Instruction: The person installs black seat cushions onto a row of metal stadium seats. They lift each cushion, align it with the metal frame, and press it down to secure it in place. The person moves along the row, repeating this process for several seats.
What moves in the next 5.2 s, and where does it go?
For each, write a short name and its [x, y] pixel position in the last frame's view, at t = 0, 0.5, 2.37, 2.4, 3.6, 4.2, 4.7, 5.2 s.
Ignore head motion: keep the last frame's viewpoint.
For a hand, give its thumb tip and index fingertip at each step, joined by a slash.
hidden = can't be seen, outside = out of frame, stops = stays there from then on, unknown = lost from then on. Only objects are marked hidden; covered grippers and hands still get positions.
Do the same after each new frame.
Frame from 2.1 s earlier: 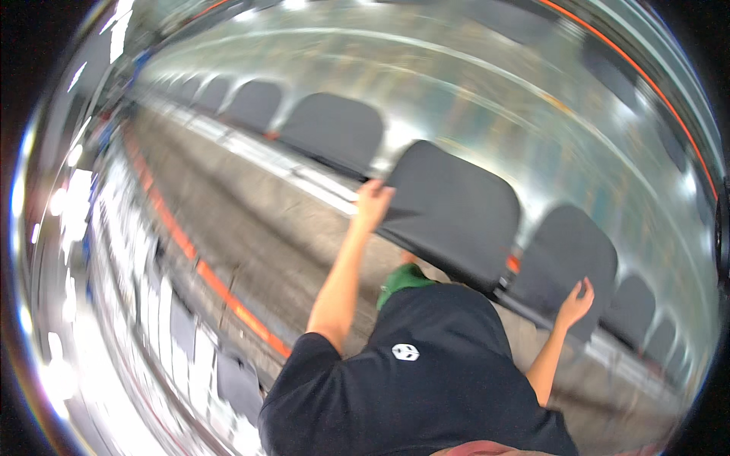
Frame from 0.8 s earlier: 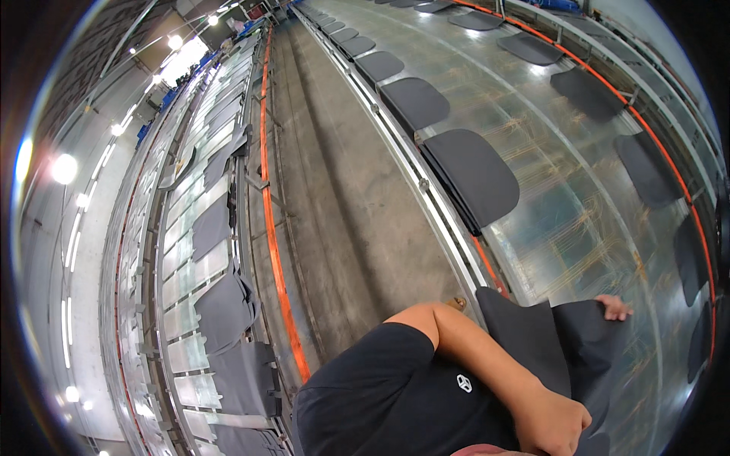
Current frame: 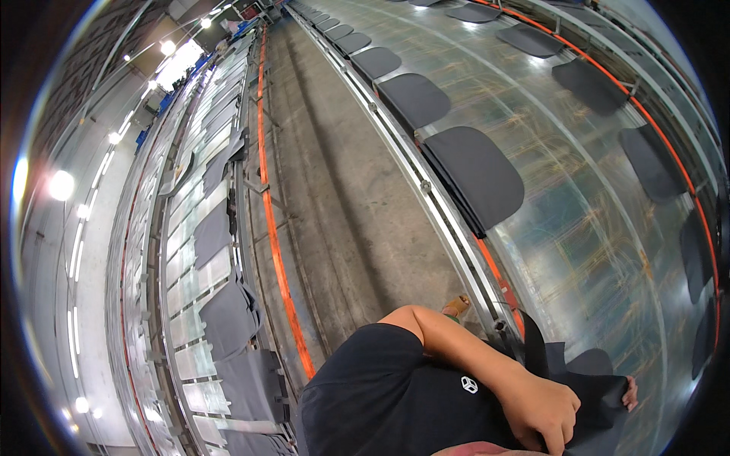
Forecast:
black rounded seat cushion sheet: [576, 388] [559, 382] [513, 366] [515, 364] [535, 341] [536, 311] [540, 297] [533, 295]
left hand: outside outside [472, 360]/[499, 370] [471, 361]/[500, 370] [500, 281]/[514, 269] [504, 244]/[503, 238] [502, 235]/[498, 234] [495, 236]/[490, 234]
right hand: [639, 364]/[634, 356] [624, 387]/[619, 376] outside outside outside/[580, 447] [568, 378]/[564, 380] [561, 361]/[558, 364] [551, 362]/[551, 367]

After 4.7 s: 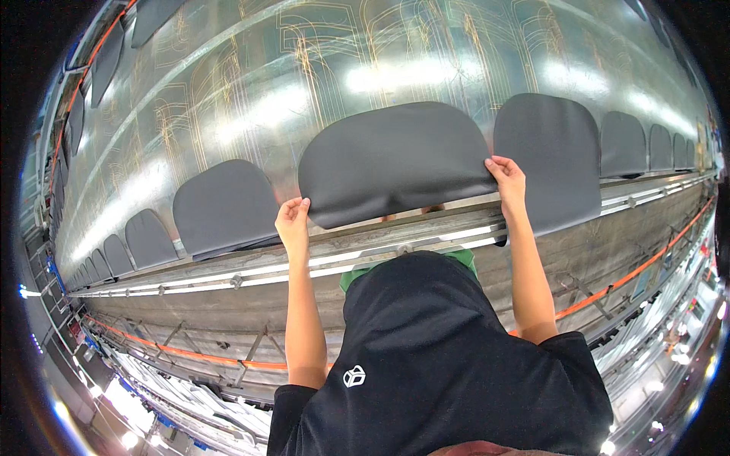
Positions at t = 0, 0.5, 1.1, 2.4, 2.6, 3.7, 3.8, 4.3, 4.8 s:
black rounded seat cushion sheet: [396, 160] [390, 164] [391, 168] stops
left hand: [304, 200]/[302, 201] [304, 202]/[301, 205] [308, 208]/[306, 212] [307, 209]/[304, 212] [306, 207]/[304, 211] [304, 211]/[301, 218] [304, 211]/[301, 219] [302, 214]/[299, 221] [297, 215]/[294, 221]
right hand: [488, 161]/[489, 159] [482, 170]/[488, 169] [485, 172]/[492, 173] [482, 170]/[488, 170] [482, 170]/[488, 171] [481, 171]/[489, 175] [481, 171]/[489, 176] [480, 172]/[487, 175] [476, 174]/[483, 175]

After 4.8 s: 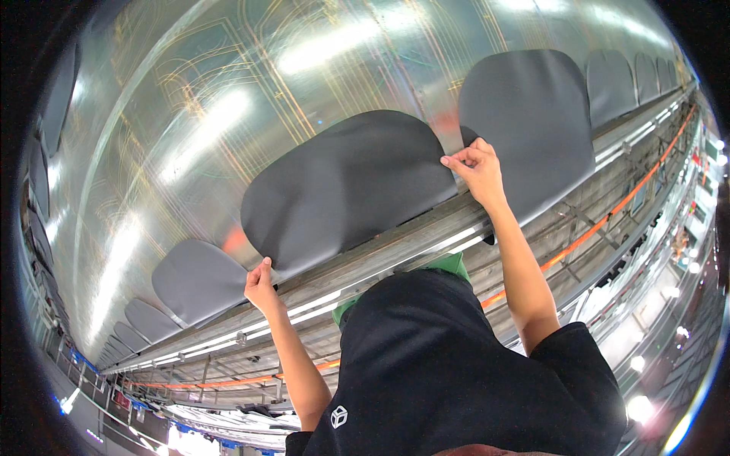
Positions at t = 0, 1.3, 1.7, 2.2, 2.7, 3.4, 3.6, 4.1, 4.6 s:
black rounded seat cushion sheet: [346, 188] [342, 184] [343, 178] [343, 177] [346, 175] [343, 182] [340, 182] [335, 180] [336, 173]
left hand: [267, 259]/[268, 264] [273, 250]/[272, 255] [280, 241]/[279, 247] [271, 240]/[269, 244] [263, 242]/[261, 247] [307, 206]/[284, 192] [323, 172]/[298, 149] [327, 168]/[300, 145] [344, 230]/[318, 198]
right hand: [445, 163]/[454, 161] [452, 150]/[461, 149] [459, 139]/[470, 140] [445, 141]/[459, 139] [439, 156]/[445, 147] [357, 174]/[341, 150] [331, 180]/[308, 146] [335, 170]/[310, 136] [395, 186]/[378, 141]

